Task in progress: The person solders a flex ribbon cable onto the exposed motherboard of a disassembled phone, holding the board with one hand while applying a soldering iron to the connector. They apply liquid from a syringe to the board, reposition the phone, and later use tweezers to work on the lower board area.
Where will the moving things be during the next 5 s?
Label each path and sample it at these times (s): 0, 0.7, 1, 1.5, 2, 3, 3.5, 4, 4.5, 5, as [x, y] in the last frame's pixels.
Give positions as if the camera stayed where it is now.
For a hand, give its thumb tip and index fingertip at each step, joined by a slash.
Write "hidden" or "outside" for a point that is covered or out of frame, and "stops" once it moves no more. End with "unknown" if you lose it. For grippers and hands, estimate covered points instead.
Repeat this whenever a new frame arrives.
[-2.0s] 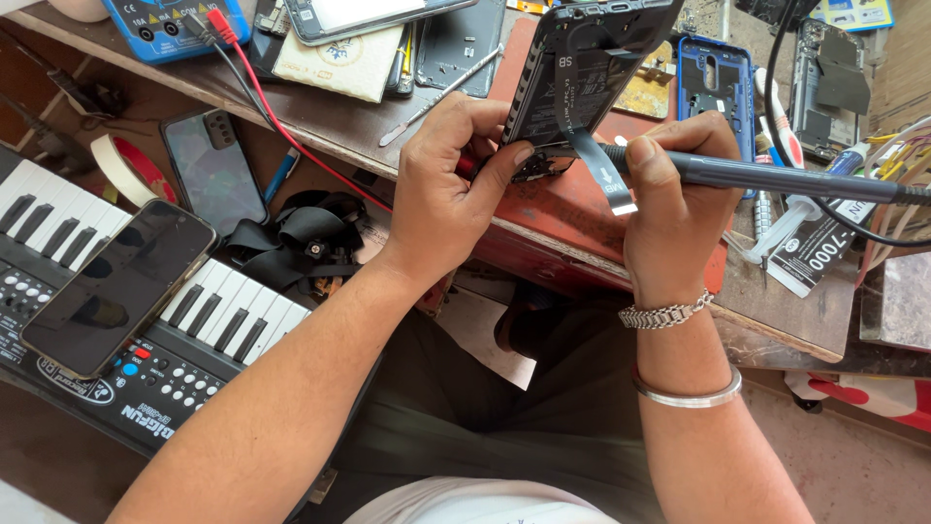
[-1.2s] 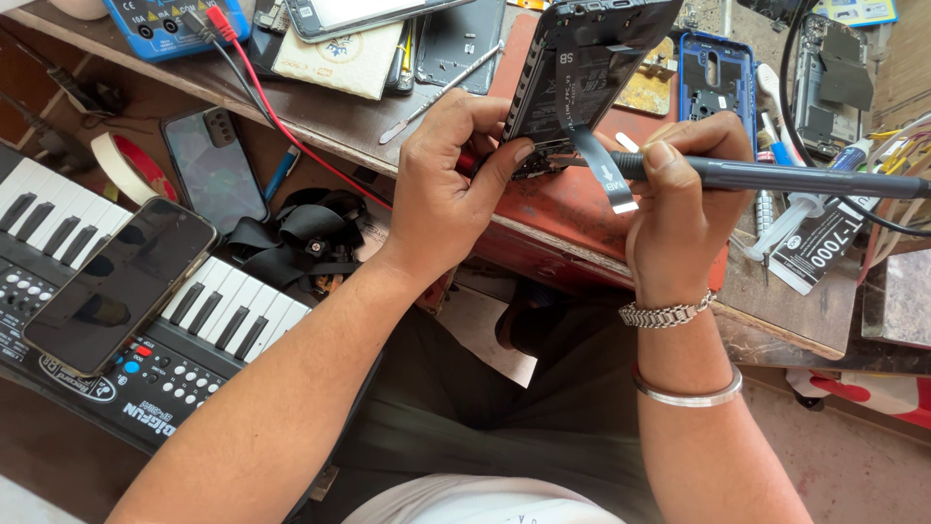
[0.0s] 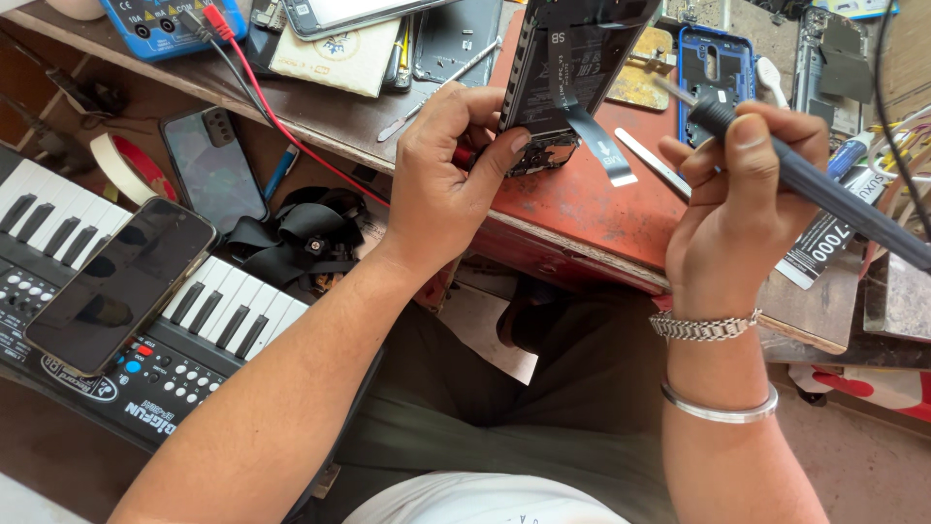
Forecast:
blue-grey soldering iron: [815, 185] [684, 155] [683, 159] [679, 158] [675, 160] [694, 161] [785, 223] [760, 172] [754, 171] [752, 170]
red multimeter probe: [464, 156] [465, 154] [466, 158] [459, 169] [460, 175] [479, 173] stops
left hand: [525, 137]/[516, 104] [529, 131]/[494, 76] [530, 130]/[493, 91] [502, 159]/[498, 143] [514, 151]/[507, 143] [530, 169]/[549, 108] [525, 156]/[550, 110] [525, 149]/[551, 109] [523, 154]/[551, 116] [520, 154]/[551, 117]
right hand: [753, 119]/[753, 125] [596, 112]/[659, 76] [594, 121]/[659, 89] [596, 116]/[656, 88] [590, 117]/[649, 92] [629, 113]/[671, 77] [691, 182]/[692, 168] [644, 140]/[654, 137] [637, 135]/[648, 144] [633, 136]/[643, 147]

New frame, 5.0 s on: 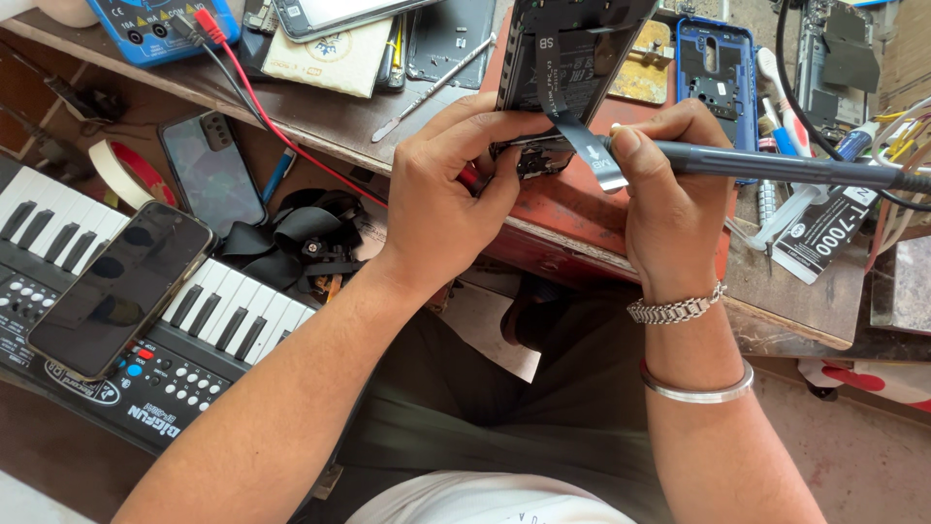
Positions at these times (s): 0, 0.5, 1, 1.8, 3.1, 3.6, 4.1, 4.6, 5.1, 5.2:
disassembled black phone with ribbon cables: [567, 70] [569, 72] [570, 71] [571, 73] [549, 60] [520, 53] [572, 72] [568, 38] [576, 59] [575, 59]
blue-grey soldering iron: [748, 164] [747, 165] [748, 164] [747, 163] outside [842, 152] [679, 163] [653, 146] [641, 129] [641, 129]
red multimeter probe: [468, 176] [468, 177] [469, 178] [470, 178] [459, 168] [441, 155] [462, 164] [463, 135] stops
left hand: [510, 153]/[540, 115] [510, 154]/[539, 116] [511, 151]/[538, 118] [510, 152]/[538, 119] [508, 147]/[525, 102] [496, 142]/[506, 97] [504, 148]/[530, 108] [502, 120]/[520, 80] [501, 125]/[520, 88] [501, 126]/[520, 88]
right hand: [626, 133]/[637, 143] [628, 131]/[637, 141] [630, 132]/[638, 144] [640, 130]/[643, 151] [796, 41]/[832, 31] [730, 99]/[763, 64] [583, 127]/[640, 61] [575, 136]/[629, 97] [588, 139]/[621, 110] [589, 139]/[619, 112]

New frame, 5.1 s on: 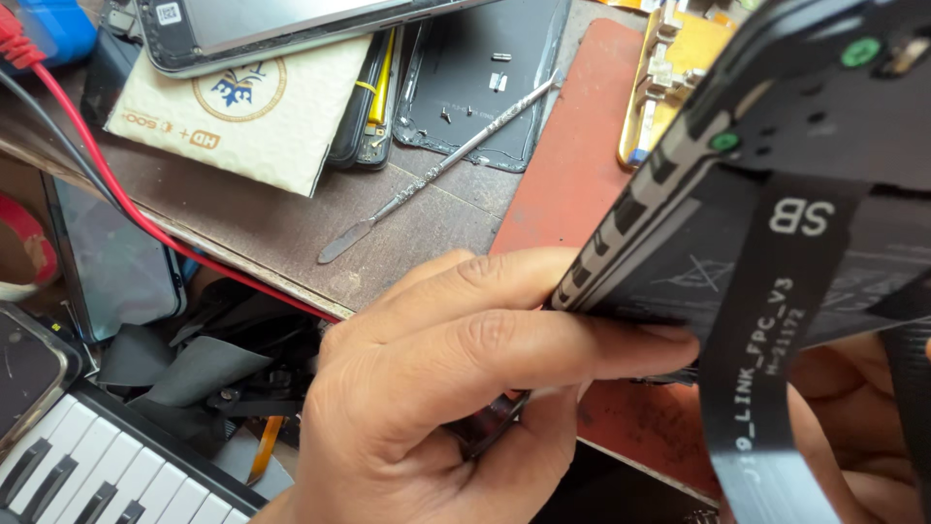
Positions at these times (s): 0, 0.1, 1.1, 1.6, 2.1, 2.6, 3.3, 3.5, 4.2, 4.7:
disassembled black phone with ribbon cables: [778, 218] [776, 216] [900, 283] outside outside stops
blue-grey soldering iron: [909, 400] [908, 399] outside outside outside outside outside outside outside outside
red multimeter probe: [487, 418] [489, 416] [482, 483] outside outside stops
left hand: [572, 368]/[647, 337] [572, 368]/[649, 337] [585, 441]/[682, 415] [578, 474]/[681, 483] [574, 478]/[692, 478] [577, 476]/[691, 470] [588, 476]/[699, 475] [591, 476]/[692, 487] [588, 476]/[684, 490] [591, 472]/[694, 490]
right hand: [745, 355]/[842, 319] [747, 356]/[833, 318] outside outside outside outside outside outside outside outside

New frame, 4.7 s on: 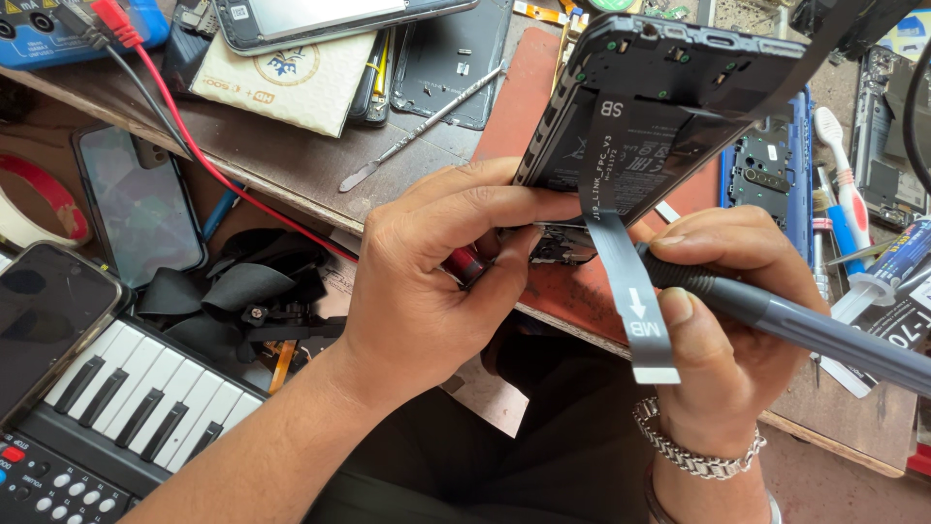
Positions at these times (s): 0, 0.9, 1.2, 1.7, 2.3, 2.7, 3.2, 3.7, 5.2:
disassembled black phone with ribbon cables: [647, 131] [646, 130] [646, 131] [654, 136] [632, 104] [620, 120] [620, 158] [651, 132] [639, 126]
blue-grey soldering iron: [819, 332] [815, 327] [815, 326] [825, 327] [748, 289] [665, 312] [697, 306] [738, 299] [876, 348]
red multimeter probe: [464, 265] [466, 264] [465, 265] [468, 267] [472, 233] [477, 229] [481, 230] [486, 232] [461, 262]
left hand: [525, 237]/[562, 201] [523, 239]/[559, 205] [524, 238]/[559, 204] [523, 237]/[566, 199] [528, 212]/[545, 180] [521, 212]/[548, 185] [525, 211]/[555, 194] [528, 226]/[554, 185] [527, 233]/[566, 190]
right hand: [672, 293]/[679, 264] [677, 293]/[682, 261] [676, 293]/[683, 260] [698, 307]/[699, 276] [705, 308]/[705, 277] [700, 295]/[706, 274] [685, 299]/[683, 280] [708, 305]/[707, 271] [724, 302]/[720, 274]

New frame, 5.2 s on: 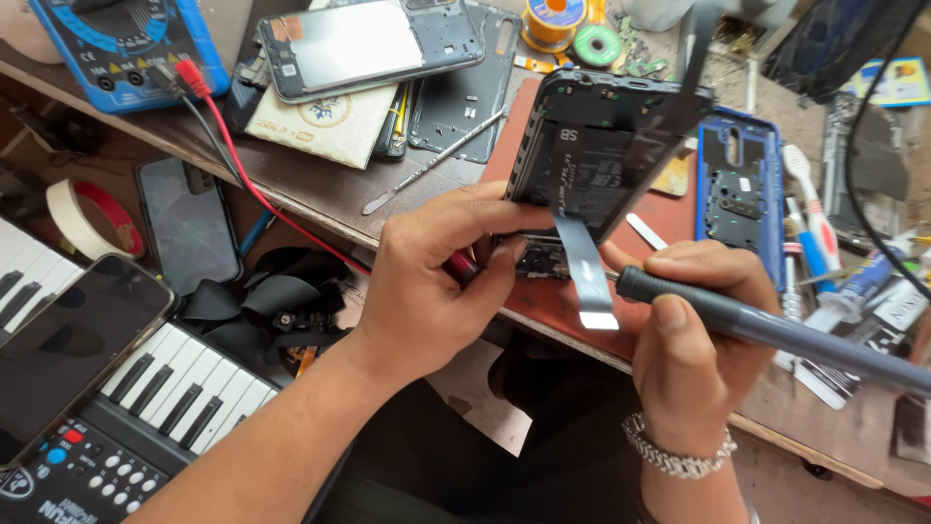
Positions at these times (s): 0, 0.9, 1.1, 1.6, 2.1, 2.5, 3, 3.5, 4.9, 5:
disassembled black phone with ribbon cables: [596, 163] [595, 209] [601, 203] [598, 210] [580, 220] [582, 219] [586, 216] stops
blue-grey soldering iron: [786, 335] [851, 394] [852, 384] [828, 388] [780, 398] [777, 399] [784, 400] [803, 400] [835, 385] [834, 384]
red multimeter probe: [461, 266] [452, 298] [456, 296] [460, 302] hidden hidden hidden hidden hidden hidden
left hand: [514, 245]/[542, 211] [510, 281]/[539, 260] [516, 278]/[527, 256] [516, 282]/[517, 271] [501, 281]/[499, 275] [505, 278]/[506, 273] [506, 276]/[508, 270] [512, 277]/[517, 274] [525, 271]/[550, 259] [530, 266]/[549, 258]
right hand: [670, 300]/[671, 280] [692, 339]/[692, 310] [696, 339]/[697, 305] [659, 331]/[668, 302] [632, 333]/[646, 308] [619, 326]/[638, 297] [635, 332]/[647, 301] [658, 336]/[670, 306] [679, 319]/[684, 308] [685, 320]/[686, 307]

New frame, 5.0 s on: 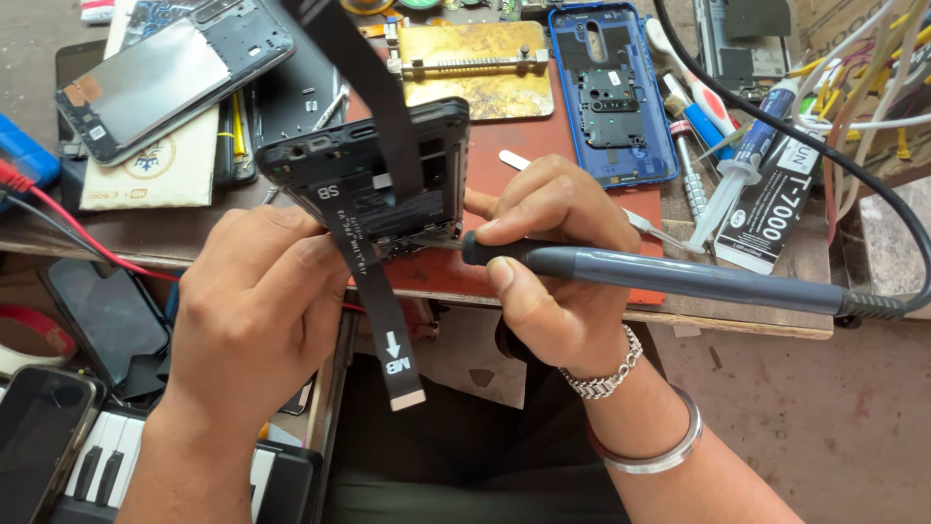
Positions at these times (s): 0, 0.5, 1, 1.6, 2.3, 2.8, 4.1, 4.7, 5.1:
blue-grey soldering iron: [652, 274] [650, 274] [648, 276] [645, 278] [634, 281] [633, 284] [632, 281] [646, 286] [657, 318]
right hand: [496, 257]/[498, 244] [496, 262]/[497, 246] [494, 264]/[497, 242] [488, 262]/[493, 249] [485, 268]/[483, 251] [483, 269]/[482, 248] [484, 269]/[483, 251] [490, 264]/[492, 248] [496, 283]/[499, 260]

